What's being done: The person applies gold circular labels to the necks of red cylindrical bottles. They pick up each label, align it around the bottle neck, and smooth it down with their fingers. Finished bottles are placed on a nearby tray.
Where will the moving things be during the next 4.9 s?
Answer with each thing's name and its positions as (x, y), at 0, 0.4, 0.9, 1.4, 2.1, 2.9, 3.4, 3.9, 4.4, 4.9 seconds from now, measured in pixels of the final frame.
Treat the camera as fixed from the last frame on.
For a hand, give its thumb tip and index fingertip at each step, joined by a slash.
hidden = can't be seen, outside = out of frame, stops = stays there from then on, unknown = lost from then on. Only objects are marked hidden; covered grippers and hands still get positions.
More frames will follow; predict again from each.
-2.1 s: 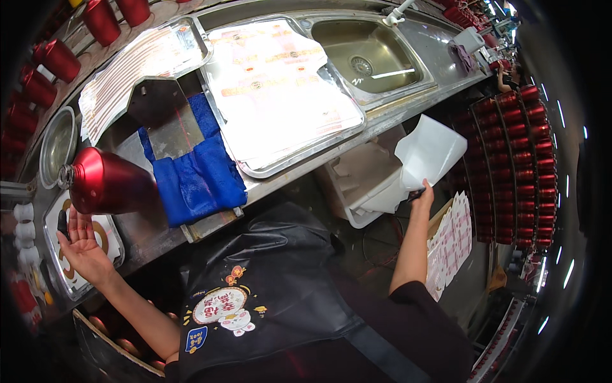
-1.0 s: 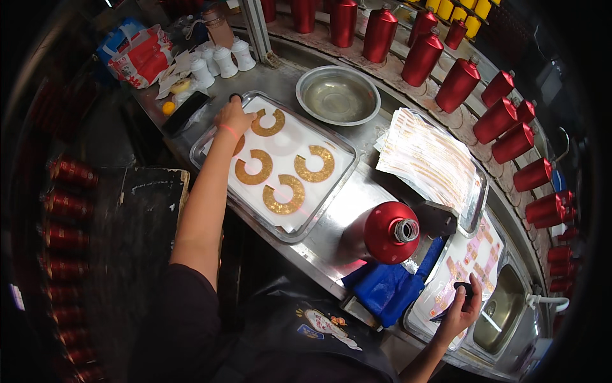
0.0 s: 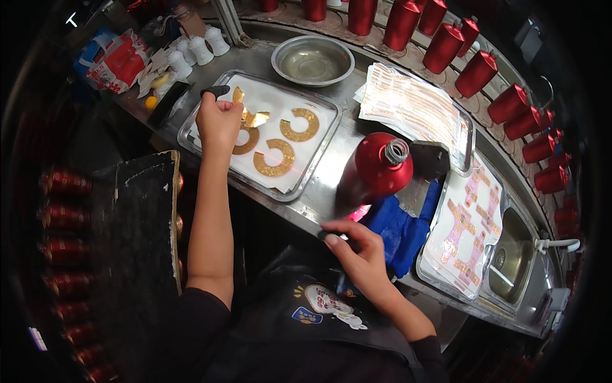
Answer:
gold C-shaped label: (249, 113) (299, 203) (389, 191) (385, 182) (387, 187) (379, 186) (374, 184) (373, 184) (374, 184) (377, 182)
dark blue scraper: (335, 245) (334, 260) (420, 233) (424, 209) (408, 211) (407, 215) (405, 215) (403, 215) (401, 216) hidden
left hand: (238, 106)/(225, 102) (296, 201)/(279, 170) (367, 190)/(351, 165) (345, 159)/(330, 135) (370, 168)/(364, 135) (373, 167)/(362, 131) (374, 168)/(363, 131) (377, 168)/(363, 131) (384, 170)/(364, 132) (382, 174)/(364, 133)
right hand: (328, 240)/(324, 225) (325, 222)/(326, 215) (420, 206)/(433, 166) (420, 174)/(430, 131) (405, 175)/(427, 133) (405, 173)/(423, 133) (401, 172)/(419, 130) (399, 173)/(420, 130) (398, 170)/(419, 129) (389, 178)/(420, 131)

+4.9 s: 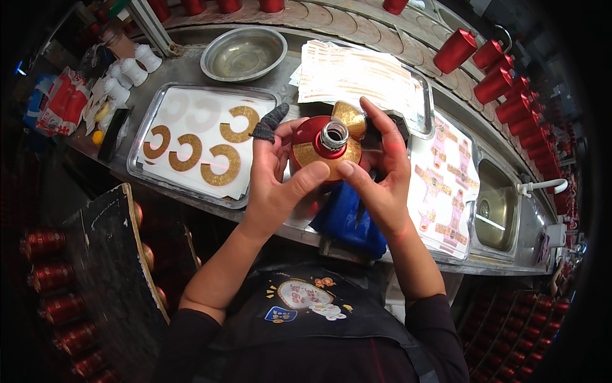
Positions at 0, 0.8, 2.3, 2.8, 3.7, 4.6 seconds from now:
gold C-shaped label: (335, 163) (336, 154) (321, 156) (325, 161) (324, 166) (332, 173)
dark blue scraper: hidden hidden (363, 189) (363, 198) stops
left hand: (326, 162)/(301, 120) (317, 182)/(311, 149) (336, 183)/(313, 117) (327, 195)/(313, 114) (341, 190)/(311, 126) (327, 173)/(322, 126)
right hand: (337, 163)/(364, 104) (338, 158)/(366, 101) (345, 140)/(353, 92) (351, 153)/(364, 106) (348, 154)/(364, 106) (341, 175)/(348, 140)

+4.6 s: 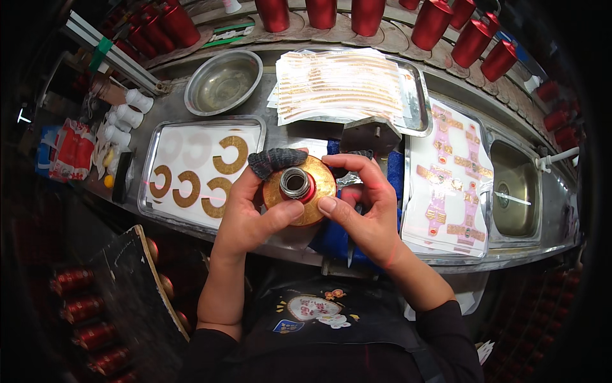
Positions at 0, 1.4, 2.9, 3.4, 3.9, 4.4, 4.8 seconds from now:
dark blue scraper: (352, 225) (362, 223) (355, 227) (351, 222) (357, 221) (356, 193) (367, 187)
left hand: (300, 206)/(296, 153) (312, 205)/(298, 154) (315, 206)/(298, 161) (313, 201)/(300, 164) (320, 230)/(293, 160) stops
right hand: (321, 202)/(327, 161) (338, 188)/(338, 177) (331, 190)/(339, 174) (322, 183)/(334, 171) (352, 212)/(361, 185) (352, 175)/(369, 158) (357, 172)/(375, 152)

